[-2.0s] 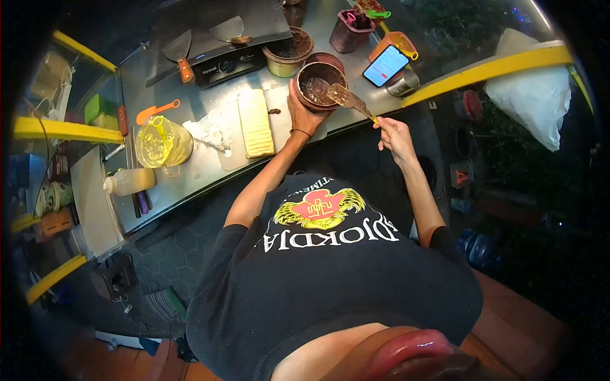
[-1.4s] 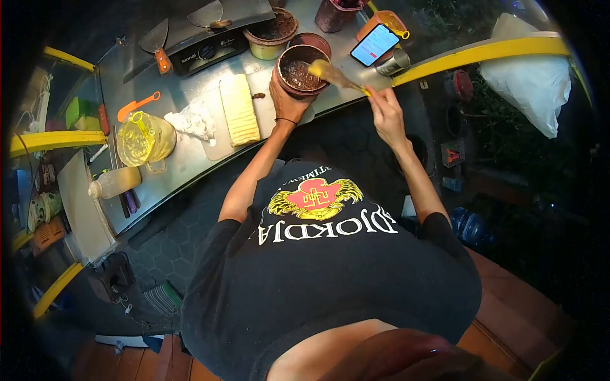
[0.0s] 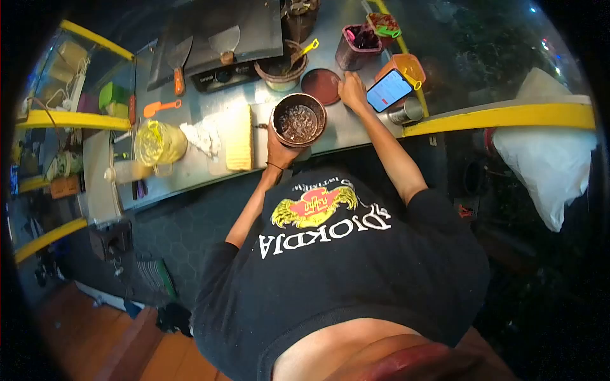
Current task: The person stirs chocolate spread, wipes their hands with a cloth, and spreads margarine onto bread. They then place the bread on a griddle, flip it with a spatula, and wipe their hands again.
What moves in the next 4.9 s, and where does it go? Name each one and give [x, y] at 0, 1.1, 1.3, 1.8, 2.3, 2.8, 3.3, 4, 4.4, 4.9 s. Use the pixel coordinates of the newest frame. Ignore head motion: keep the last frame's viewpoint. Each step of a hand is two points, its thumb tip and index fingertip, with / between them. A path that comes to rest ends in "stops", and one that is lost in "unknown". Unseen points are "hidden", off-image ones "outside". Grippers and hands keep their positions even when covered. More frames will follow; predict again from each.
chocolate spread tub: [298, 121] [297, 130] [299, 131] [298, 131] [300, 137] [115, 256] [79, 196] [73, 205] [74, 200] [73, 193]
round brown lid with label: [321, 86] [295, 125] [295, 126] [295, 127] [298, 133] [116, 254] [73, 193] [70, 206] [71, 201] [69, 194]
left hand: [311, 139]/[280, 108] [261, 120]/[266, 128] [266, 117]/[267, 126] [278, 111]/[267, 122] [276, 124]/[267, 132] [100, 257]/[101, 253] [70, 200]/[76, 205] [72, 212]/[78, 214] [71, 207]/[78, 209] [70, 201]/[75, 200]
right hand: [342, 77]/[345, 73] [313, 113]/[308, 104] [301, 105]/[300, 98] [283, 107]/[300, 99] [284, 109]/[298, 107] [154, 139]/[156, 141] [182, 131]/[185, 131] [322, 171]/[315, 164] [309, 175]/[303, 169] [292, 167]/[289, 164]

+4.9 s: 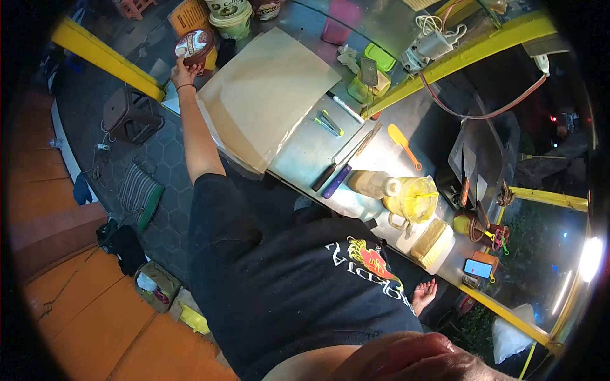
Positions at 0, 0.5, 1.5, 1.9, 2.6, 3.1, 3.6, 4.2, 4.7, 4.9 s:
chocolate spread tub: [198, 51] [204, 62] stops
small blob of chocolate: hidden hidden [443, 247] [443, 247] [444, 245] [444, 245] [442, 245] [441, 246] [452, 265] [472, 282]
left hand: [182, 52]/[186, 58] [194, 83]/[197, 81] [452, 245]/[457, 225] [444, 250]/[458, 233] [433, 224]/[432, 222] [426, 227]/[424, 216] [423, 226]/[420, 216] stops
right hand: [438, 282]/[435, 276] [439, 271]/[441, 268] [440, 257]/[439, 253] [443, 251]/[447, 244] [440, 249]/[443, 241] [440, 248]/[443, 240] [440, 247]/[442, 244] [440, 248]/[441, 243] [454, 262]/[450, 260] [475, 280]/[472, 275]

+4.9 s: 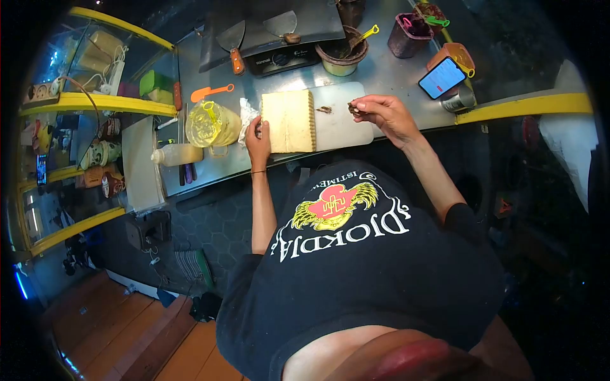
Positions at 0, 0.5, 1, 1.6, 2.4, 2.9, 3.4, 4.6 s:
small blob of chocolate: [355, 110] [495, 236] hidden hidden hidden hidden hidden hidden
crumpled white wiping cloth: [248, 115] [248, 115] [248, 115] [239, 128] [389, 105] [352, 78] [368, 81] [379, 89]
left hand: [266, 121]/[261, 116] [265, 121]/[259, 115] [263, 122]/[258, 116] [240, 133]/[234, 128] [374, 110]/[376, 98] [346, 81]/[354, 78] [353, 81]/[358, 74] [370, 99]/[365, 98]
right hand: [363, 102]/[353, 101] [520, 230]/[511, 213] unknown

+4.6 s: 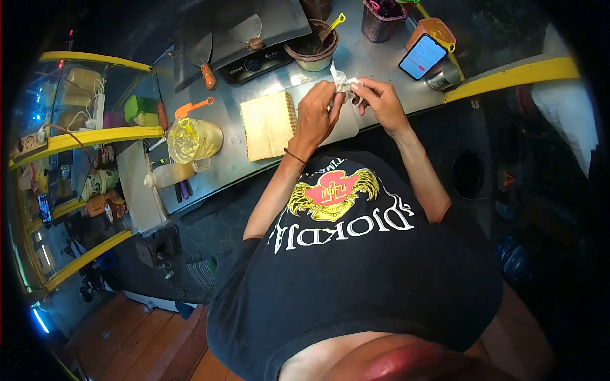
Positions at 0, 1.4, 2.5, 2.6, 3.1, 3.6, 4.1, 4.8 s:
crumpled white wiping cloth: [343, 84] [333, 100] [306, 101] [302, 100] [330, 115] [326, 129] [334, 131] [318, 106]
left hand: [342, 93]/[337, 93] [327, 97]/[340, 110] [305, 108]/[310, 111] [302, 108]/[307, 111] [327, 124]/[321, 123] [319, 125]/[332, 141] [325, 127]/[336, 140] [314, 109]/[312, 107]
right hand: [354, 84]/[346, 87] [360, 79]/[332, 72] [384, 79]/[327, 64] [379, 81]/[328, 62] [363, 79]/[325, 63] [332, 128]/[321, 103] [335, 123]/[333, 117] [322, 104]/[316, 97]

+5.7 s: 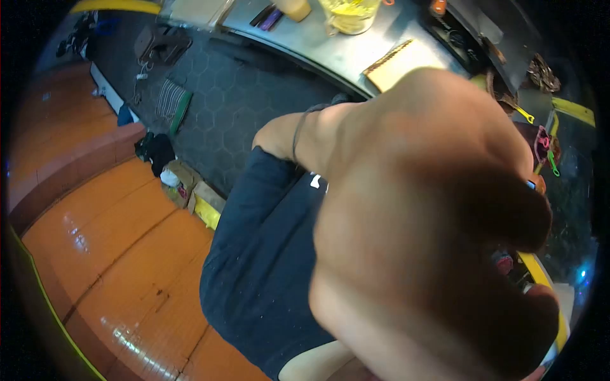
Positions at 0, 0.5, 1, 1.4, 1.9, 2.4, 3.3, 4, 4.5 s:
yellow margarine spatula: outside outside [354, 4] [368, 7] [365, 10] [453, 99] [442, 93] [428, 112] [440, 106]
left hand: [506, 286]/[532, 285] [324, 25]/[307, 9] [341, 27]/[318, 5] [345, 25]/outside [342, 29]/outside [372, 92]/[377, 44] [392, 99]/[393, 49] unknown
right hand: [480, 128]/[480, 128] outside outside outside [376, 1]/[371, 9] [459, 117]/[454, 115] [456, 116]/[454, 108] [441, 135]/[437, 128] [454, 132]/[452, 125]

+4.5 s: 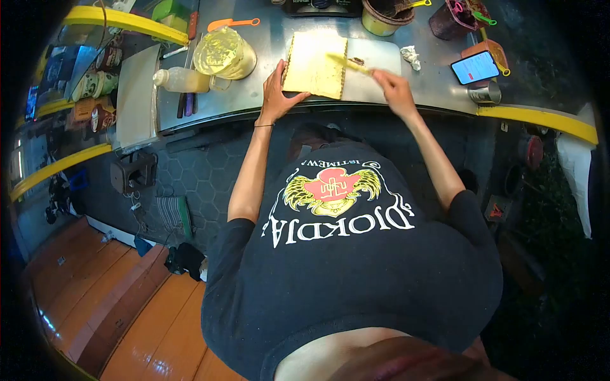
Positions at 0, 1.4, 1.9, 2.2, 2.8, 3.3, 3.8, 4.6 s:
yellow margarine spatula: [352, 65] [321, 72] [316, 94] [331, 64] [312, 83] [316, 90] [281, 62] [222, 58]
left hand: [309, 91]/[282, 58] [288, 90]/[283, 75] [284, 90]/[283, 74] [285, 89]/[284, 75] [285, 90]/[284, 75] [285, 89]/[282, 75] [285, 91]/[282, 76] [264, 76]/[265, 84]
right hand: [375, 73]/[370, 70] [339, 78]/[335, 76] [331, 100]/[327, 94] [341, 61]/[340, 62] [329, 89]/[323, 85] [331, 87]/[329, 84] [311, 63]/[300, 65] [222, 46]/[220, 43]

